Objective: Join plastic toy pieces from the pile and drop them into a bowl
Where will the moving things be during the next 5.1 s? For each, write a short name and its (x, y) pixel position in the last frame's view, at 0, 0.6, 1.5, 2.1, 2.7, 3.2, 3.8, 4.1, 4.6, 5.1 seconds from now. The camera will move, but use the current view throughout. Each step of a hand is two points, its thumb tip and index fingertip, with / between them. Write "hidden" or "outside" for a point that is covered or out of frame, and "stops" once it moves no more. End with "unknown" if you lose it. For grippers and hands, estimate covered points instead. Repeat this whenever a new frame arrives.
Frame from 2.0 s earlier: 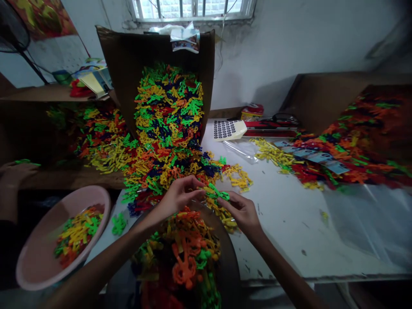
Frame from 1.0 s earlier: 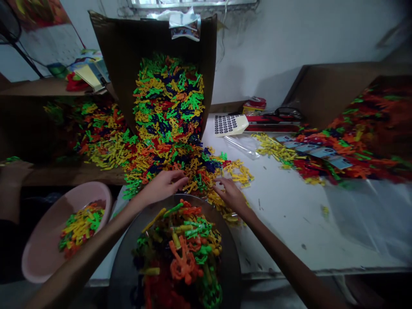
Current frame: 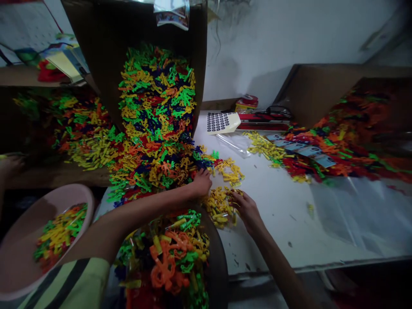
yellow plastic toy piece: (230, 196) (206, 186) (198, 200) (186, 237) hidden hidden hidden hidden hidden hidden
green plastic toy piece: hidden hidden hidden hidden (233, 183) (231, 179) (200, 183) (201, 184) (200, 191) (149, 236)
left hand: (209, 188)/(208, 187) (185, 182)/(182, 178) (182, 198)/(178, 191) (177, 178)/(176, 182) (208, 183)/(208, 185) unknown
right hand: (233, 193)/(232, 192) (207, 194)/(203, 195) (197, 208)/(196, 215) (195, 189)/(201, 191) (236, 179)/(235, 183) (235, 179)/(235, 180) (200, 187)/(202, 191) (201, 188)/(202, 189) (200, 195)/(198, 192) (217, 192)/(215, 188)

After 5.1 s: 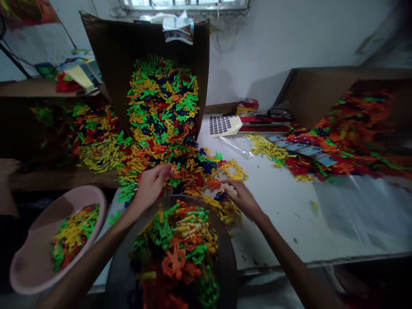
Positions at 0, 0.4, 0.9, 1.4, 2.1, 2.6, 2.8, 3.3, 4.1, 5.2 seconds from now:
dark blue plastic toy piece: (221, 197) (227, 189) (226, 190) (206, 200) (204, 191) (215, 190) (215, 191) (210, 200) (209, 200) (207, 209)
yellow tube with metal pin: hidden hidden (214, 174) (197, 180) (194, 179) (201, 186) (201, 185) (196, 192) (195, 195) (193, 204)
left hand: (171, 167)/(174, 181) (209, 186)/(205, 187) (216, 177)/(211, 177) (198, 181)/(197, 178) (194, 180)/(193, 177) (201, 188)/(198, 182) (201, 189)/(198, 184) (199, 195)/(197, 194) (196, 194)/(192, 194) (193, 208)/(189, 206)
right hand: (222, 191)/(220, 187) (223, 193)/(225, 188) (226, 187)/(225, 185) (209, 190)/(208, 186) (203, 191)/(202, 190) (208, 191)/(208, 189) (209, 193)/(209, 190) (209, 203)/(207, 201) (207, 203)/(205, 202) (200, 215)/(197, 211)

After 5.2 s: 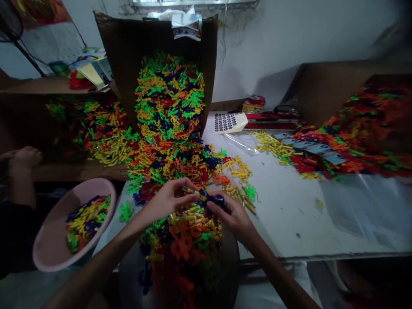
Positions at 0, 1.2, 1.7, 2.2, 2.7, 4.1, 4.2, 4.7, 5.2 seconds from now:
dark blue plastic toy piece: (212, 200) (190, 210) (190, 210) (190, 210) (190, 210) hidden hidden hidden hidden
orange plastic toy piece: (222, 179) (228, 181) (221, 189) (217, 195) (190, 198) hidden hidden hidden hidden
yellow plastic toy piece: hidden hidden hidden hidden hidden (216, 182) (213, 184) (203, 190) (213, 195)
yellow tube with metal pin: hidden (212, 170) (205, 182) (201, 190) hidden hidden hidden hidden hidden
left hand: (200, 197)/(195, 196) (212, 168)/(210, 168) (208, 183)/(205, 182) (208, 190)/(205, 194) (183, 165)/(182, 171) (207, 180)/(205, 176) (204, 182)/(202, 179) (195, 189)/(197, 186) (207, 195)/(203, 191)
right hand: (206, 204)/(203, 201) (231, 177)/(227, 182) (219, 188)/(216, 191) (218, 197)/(215, 205) (225, 175)/(222, 178) (211, 184)/(211, 181) (209, 186)/(209, 181) (203, 191)/(202, 186) (215, 202)/(211, 196)

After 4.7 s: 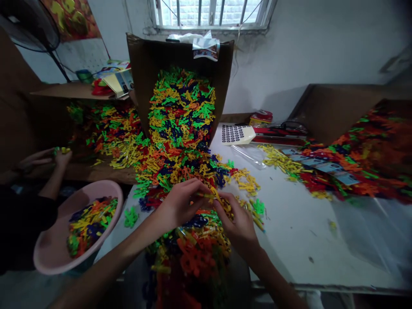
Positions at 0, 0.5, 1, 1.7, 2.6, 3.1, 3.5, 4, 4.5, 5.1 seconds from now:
yellow plastic toy piece: (218, 201) (227, 207) (227, 216) (227, 216) hidden hidden hidden hidden hidden hidden
yellow plastic toy piece: hidden hidden hidden hidden hidden (257, 210) (258, 220) (232, 198) (225, 199) (219, 228)
yellow tube with metal pin: hidden hidden hidden hidden hidden hidden hidden (223, 186) (215, 192) hidden
left hand: (209, 198)/(211, 196) (221, 206)/(215, 202) (202, 218)/(201, 216) (208, 218)/(202, 222) (236, 202)/(233, 198) (238, 203)/(240, 198) unknown
right hand: (215, 202)/(214, 196) (227, 214)/(222, 207) (229, 223)/(224, 223) (242, 205)/(236, 209) (241, 208)/(239, 209) (259, 207)/(259, 205) (259, 215)/(258, 213) (234, 200)/(234, 210) (225, 206)/(222, 204) (231, 193)/(226, 193)

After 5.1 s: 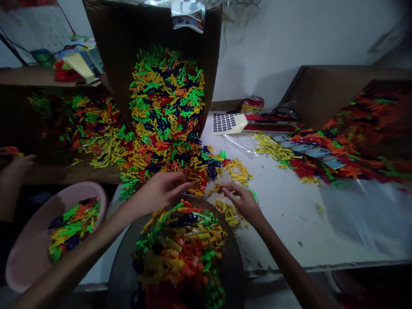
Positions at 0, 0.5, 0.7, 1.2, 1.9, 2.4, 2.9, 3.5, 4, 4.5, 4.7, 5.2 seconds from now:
dark blue plastic toy piece: (212, 170) (216, 169) (221, 170) (216, 190) (217, 196) (224, 200) (216, 224) (198, 264) (198, 264) (198, 264) (198, 264) hidden
yellow plastic toy piece: hidden hidden hidden hidden hidden hidden hidden (222, 189) (231, 179) (230, 181) (227, 182) (223, 180)
yellow tube with metal pin: hidden hidden (218, 176) (200, 181) hidden hidden (201, 220) (181, 264) (181, 264) (181, 264) (181, 264) hidden
left hand: (193, 187)/(187, 193) (213, 194)/(214, 191) (216, 180)/(216, 179) (200, 182)/(196, 181) (200, 196)/(206, 194) (206, 201)/(212, 197) (194, 223)/(196, 221) (211, 176)/(213, 177) (214, 177)/(214, 178) (225, 184)/(224, 177) (217, 170)/(213, 166) (212, 183)/(208, 179)
right hand: (222, 188)/(218, 188) (212, 173)/(218, 175) (218, 171)/(220, 172) (214, 191)/(213, 189) (216, 201)/(217, 201) (223, 203)/(223, 205) (220, 237)/(212, 221) (219, 189)/(217, 187) (235, 175)/(233, 177) (238, 182)/(239, 180) (236, 183)/(235, 181) (225, 189)/(223, 189)

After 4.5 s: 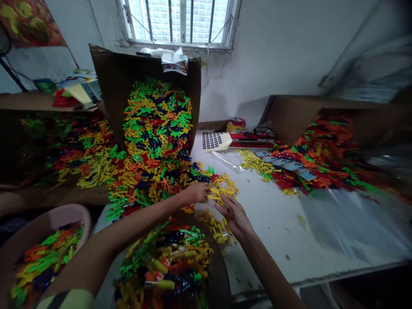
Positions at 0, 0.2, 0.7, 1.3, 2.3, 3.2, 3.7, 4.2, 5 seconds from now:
yellow plastic toy piece: (217, 196) (214, 197) (208, 195) (205, 209) (195, 270) hidden hidden hidden hidden
yellow plastic toy piece: hidden hidden hidden hidden hidden (227, 191) (212, 198) (212, 204) (195, 274)
left hand: (213, 199)/(211, 192) (203, 186)/(200, 182) (195, 198)/(193, 194) (192, 207)/(188, 206) (198, 211)/(195, 210) (212, 209)/(209, 211) (200, 194)/(198, 190) (202, 202)/(199, 199) (193, 203)/(190, 209)
right hand: (221, 196)/(223, 194) (219, 197)/(219, 196) (207, 203)/(207, 203) (210, 214)/(204, 211) (210, 223)/(209, 212) (229, 192)/(232, 187) (211, 204)/(212, 199) (213, 212)/(212, 206) (234, 212)/(227, 203)

